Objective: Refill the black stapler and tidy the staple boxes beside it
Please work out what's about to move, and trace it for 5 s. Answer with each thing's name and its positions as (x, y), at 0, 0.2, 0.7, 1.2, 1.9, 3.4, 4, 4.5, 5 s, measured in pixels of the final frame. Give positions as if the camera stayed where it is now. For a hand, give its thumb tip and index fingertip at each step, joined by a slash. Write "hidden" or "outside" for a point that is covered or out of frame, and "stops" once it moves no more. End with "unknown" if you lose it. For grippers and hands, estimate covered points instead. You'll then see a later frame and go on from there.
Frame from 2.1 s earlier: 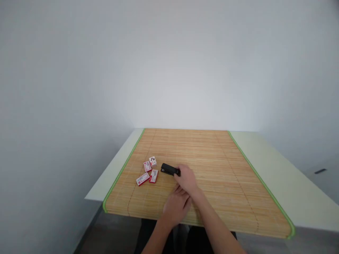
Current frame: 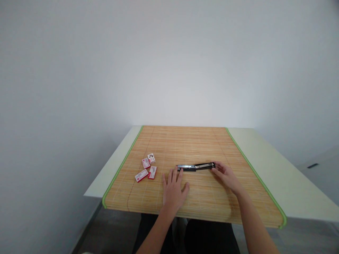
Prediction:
red and white staple box: (153, 172) (153, 172) (153, 172) (152, 172) (187, 181) (190, 184) (191, 183) (181, 184) (191, 184)
left hand: (187, 184)/(185, 169) (187, 184)/(185, 169) (185, 184)/(184, 170) (154, 175)/(149, 170) (185, 187)/(188, 178) (183, 189)/(180, 182) stops
right hand: (213, 169)/(212, 162) (213, 170)/(212, 163) (212, 173)/(218, 163) (212, 175)/(218, 164) (213, 175)/(219, 165) (198, 188)/(195, 180) (194, 183)/(191, 180) (183, 183)/(183, 185) (196, 180)/(198, 183)

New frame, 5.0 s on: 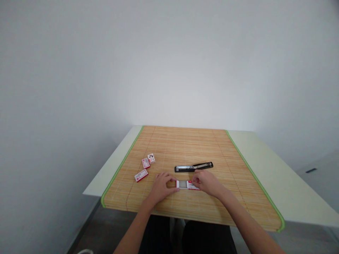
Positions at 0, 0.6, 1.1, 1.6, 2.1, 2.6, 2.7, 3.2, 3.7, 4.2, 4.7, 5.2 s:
silver strip of staples: (191, 182) (192, 182) (195, 182) (198, 183) (193, 185) (192, 184) (193, 179) (184, 169) (184, 170) (184, 171) hidden hidden
left hand: (179, 190)/(177, 182) (180, 190)/(177, 182) (180, 190)/(177, 182) (179, 191)/(177, 181) (183, 191)/(181, 182) (183, 189)/(181, 180) (178, 178)/(177, 175) (179, 174)/(180, 167) stops
right hand: (196, 181)/(197, 185) (193, 184)/(192, 182) (200, 185)/(198, 182) (202, 185)/(202, 184) (196, 188)/(198, 189) (197, 186)/(198, 187) (197, 181)/(197, 181) (189, 170)/(187, 168) (190, 171)/(187, 169) (190, 172)/(189, 171) (200, 172)/(198, 161) (210, 169)/(207, 163)

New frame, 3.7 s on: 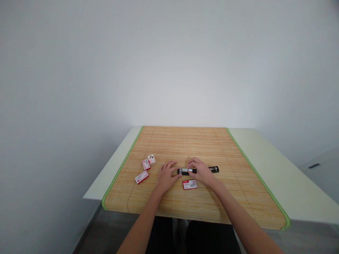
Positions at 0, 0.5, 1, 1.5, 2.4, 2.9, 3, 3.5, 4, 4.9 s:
red and white staple box: (190, 185) (190, 185) (190, 185) (190, 185) (190, 185) (188, 183) (184, 182) (178, 182) (183, 182) (188, 182)
left hand: (181, 175)/(181, 169) (182, 176)/(182, 169) (182, 175)/(181, 169) (181, 176)/(181, 169) (181, 174)/(180, 168) (186, 190)/(189, 180) (182, 187)/(184, 177) (183, 191)/(178, 174) (188, 192)/(184, 175) (190, 192)/(187, 177)
right hand: (191, 172)/(188, 170) (192, 172)/(190, 171) (202, 172)/(199, 161) (211, 169)/(208, 162) (197, 174)/(195, 168) (197, 174)/(195, 168) (197, 174)/(195, 168) (197, 174)/(197, 169) (199, 181)/(203, 183) (199, 193)/(196, 179)

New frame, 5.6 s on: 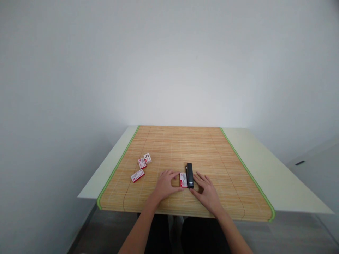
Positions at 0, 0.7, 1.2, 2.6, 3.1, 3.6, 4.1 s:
red and white staple box: (138, 175) (142, 179) (151, 178) (184, 180) (184, 182) (184, 182) hidden
small red and white staple box: (142, 163) (142, 163) (142, 163) (142, 163) (143, 163) (181, 177) (184, 179)
left hand: (185, 190)/(181, 173) (140, 182)/(144, 174) (153, 184)/(151, 173) (187, 194)/(183, 169) (143, 168)/(140, 159) (183, 184)/(183, 171) (185, 187)/(187, 173)

